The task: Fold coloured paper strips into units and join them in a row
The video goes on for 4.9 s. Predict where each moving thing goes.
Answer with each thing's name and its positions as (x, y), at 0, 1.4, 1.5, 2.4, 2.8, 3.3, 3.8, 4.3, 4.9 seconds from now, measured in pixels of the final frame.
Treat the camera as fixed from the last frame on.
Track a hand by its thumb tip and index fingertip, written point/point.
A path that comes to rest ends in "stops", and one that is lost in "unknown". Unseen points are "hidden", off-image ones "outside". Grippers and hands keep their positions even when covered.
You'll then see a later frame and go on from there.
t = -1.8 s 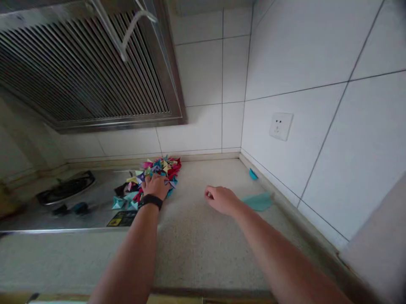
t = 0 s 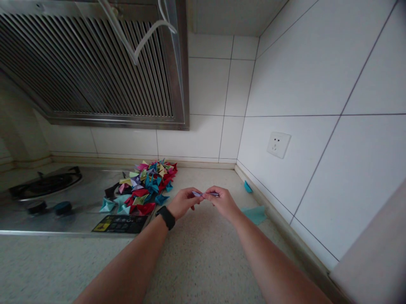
left hand: (204, 198)/(203, 198) (199, 189)/(200, 195) (199, 189)/(199, 195) (202, 195)/(200, 199) (200, 192)/(197, 198) (199, 190)/(198, 196) (202, 194)/(197, 199) stops
right hand: (205, 195)/(205, 195) (204, 195)/(204, 200) (204, 194)/(203, 200) (203, 197)/(205, 200) (203, 198)/(206, 201) (203, 198)/(206, 200) (202, 198)/(206, 203) (205, 195)/(208, 203) (202, 198)/(205, 205)

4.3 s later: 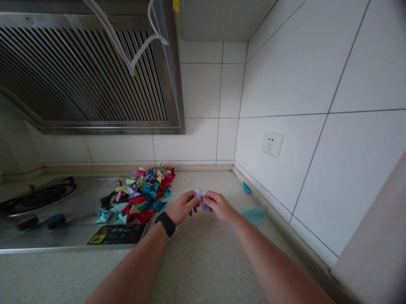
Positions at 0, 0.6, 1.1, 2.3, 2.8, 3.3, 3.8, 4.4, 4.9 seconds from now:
left hand: (200, 197)/(199, 204) (201, 198)/(198, 204) (197, 194)/(196, 198) (201, 197)/(202, 204) (204, 199)/(206, 206) (208, 203)/(208, 210) (207, 201)/(207, 208) (207, 202)/(207, 208) (208, 206)/(208, 212)

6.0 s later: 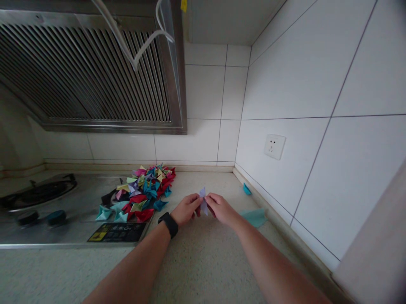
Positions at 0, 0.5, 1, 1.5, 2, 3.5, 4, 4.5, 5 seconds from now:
lavender folded paper unit: (204, 202) (203, 202) (204, 201) (204, 204) (203, 209) (210, 211) (205, 202) (204, 200) (203, 212)
left hand: (204, 198)/(203, 206) (203, 198)/(205, 204) (203, 197)/(205, 204) (205, 199)/(206, 205) (203, 198)/(203, 206) (209, 205)/(209, 211) (204, 198)/(205, 205) (204, 200)/(204, 205) (199, 213)/(200, 213)
right hand: (205, 197)/(207, 205) (205, 197)/(205, 205) (205, 196)/(205, 205) (204, 200)/(206, 207) (203, 203)/(208, 210) (208, 196)/(209, 202) (204, 200)/(208, 207) (204, 198)/(206, 203) (207, 214)/(208, 213)

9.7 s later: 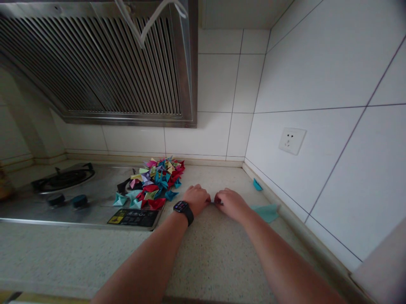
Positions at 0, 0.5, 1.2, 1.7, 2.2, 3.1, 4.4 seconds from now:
lavender folded paper unit: (213, 202) (211, 202) (212, 200) (212, 196) (213, 190) (249, 175) (253, 184)
left hand: (209, 201)/(210, 203) (208, 201)/(210, 205) (207, 199)/(207, 200) (206, 195)/(206, 196) (205, 188)/(206, 189) (206, 193)/(207, 197) (206, 195)/(207, 199)
right hand: (218, 204)/(216, 204) (218, 203)/(216, 204) (219, 200)/(217, 201) (221, 198)/(219, 197) (224, 193)/(221, 192) (254, 178)/(256, 179) (258, 184)/(260, 182)

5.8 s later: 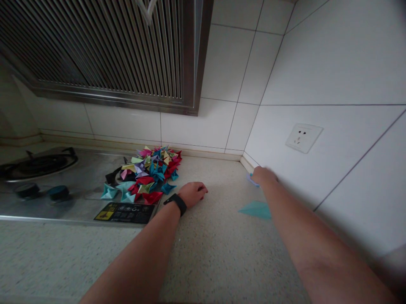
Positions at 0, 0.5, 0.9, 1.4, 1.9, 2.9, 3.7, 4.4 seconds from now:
lavender folded paper unit: (251, 180) (248, 181) (247, 180) (249, 181) (234, 178) (216, 193) (239, 173) (255, 180)
left hand: (206, 190)/(207, 194) (206, 190)/(207, 194) (206, 190)/(207, 194) (206, 190)/(207, 194) (210, 190)/(209, 187) (210, 194)/(213, 193) (211, 197)/(213, 185) (211, 197)/(214, 195)
right hand: (253, 176)/(257, 174) (253, 177)/(258, 174) (248, 176)/(253, 173) (248, 180)/(251, 176) (238, 181)/(236, 177) (220, 196)/(218, 195) (248, 177)/(246, 177) (258, 179)/(261, 178)

